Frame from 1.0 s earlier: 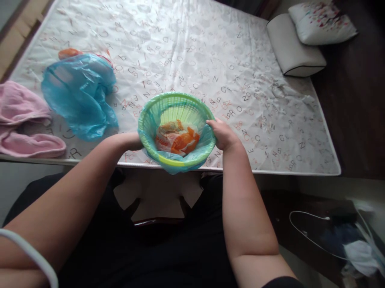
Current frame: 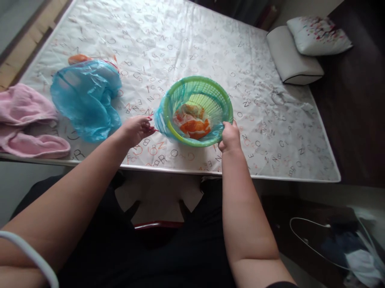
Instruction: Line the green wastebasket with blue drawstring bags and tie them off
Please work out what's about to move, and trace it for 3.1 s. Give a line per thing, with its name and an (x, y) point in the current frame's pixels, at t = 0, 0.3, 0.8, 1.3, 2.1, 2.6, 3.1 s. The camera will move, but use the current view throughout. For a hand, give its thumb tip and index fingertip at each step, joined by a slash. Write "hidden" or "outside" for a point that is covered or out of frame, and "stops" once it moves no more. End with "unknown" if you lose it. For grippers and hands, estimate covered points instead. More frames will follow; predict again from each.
green plastic wastebasket: (197, 111) (196, 110) (165, 120) (159, 119) (159, 117) (163, 113) (166, 118)
blue bag with red drawstring: (192, 119) (193, 115) (158, 127) (153, 129) (149, 129) (153, 127) (163, 127)
left hand: (152, 122)/(150, 119) (152, 114)/(152, 113) (174, 124)/(176, 125) (164, 118)/(163, 123) (164, 113)/(159, 125) (162, 108)/(164, 123) (170, 129)/(171, 124)
right hand: (223, 119)/(223, 115) (225, 117)/(225, 108) (177, 128)/(177, 109) (178, 123)/(176, 114) (163, 135)/(167, 136) (162, 138)/(158, 140) (185, 125)/(189, 124)

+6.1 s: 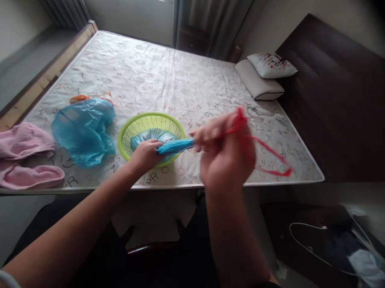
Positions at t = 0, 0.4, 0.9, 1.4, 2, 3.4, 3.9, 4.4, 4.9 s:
blue bag with red drawstring: (158, 144) (160, 145) (165, 152) (150, 134) (150, 141) (149, 138) (145, 136) (147, 136) (148, 138)
left hand: (167, 153)/(163, 156) (164, 156)/(164, 150) (181, 172)/(189, 140) unknown
right hand: (230, 116)/(209, 142) (300, 111)/(249, 117) (234, 106)/(218, 115) (232, 111)/(219, 117) (200, 111)/(198, 115) (223, 106)/(212, 117) (242, 108)/(228, 119) (225, 112)/(221, 118) (222, 105)/(210, 118)

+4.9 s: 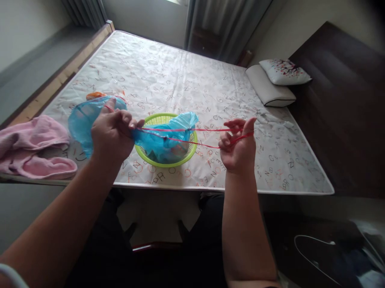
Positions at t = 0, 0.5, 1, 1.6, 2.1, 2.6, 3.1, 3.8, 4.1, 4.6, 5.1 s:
left hand: (124, 113)/(115, 94) (143, 118)/(135, 92) (141, 117)/(141, 93) (183, 160)/(178, 165) (190, 158)/(197, 142) (194, 164)/(194, 157) (198, 166)/(196, 155) (186, 147)/(186, 158) (186, 146)/(189, 154) (177, 134)/(181, 140) (167, 131)/(171, 132)
right hand: (245, 112)/(228, 123) (163, 145)/(160, 144) (178, 140)/(176, 134) (176, 148)/(178, 147) (218, 117)/(213, 124) (223, 113)/(215, 131) (230, 114)/(213, 129) (186, 149)/(181, 149) (192, 140)/(190, 142) (202, 127)/(204, 126) (183, 157)/(185, 153)

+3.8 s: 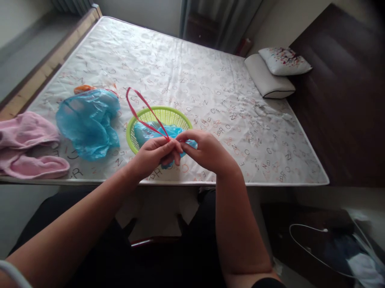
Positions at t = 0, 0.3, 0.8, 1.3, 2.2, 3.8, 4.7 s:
left hand: (179, 142)/(180, 153) (179, 140)/(183, 149) (170, 128)/(174, 135) (159, 126)/(164, 126) (162, 125)/(161, 141) (163, 135)/(168, 135) (168, 147)/(171, 153)
right hand: (180, 144)/(174, 144) (186, 133)/(184, 136) (196, 120)/(198, 118) (176, 152)/(179, 148) (164, 143)/(172, 145) unknown

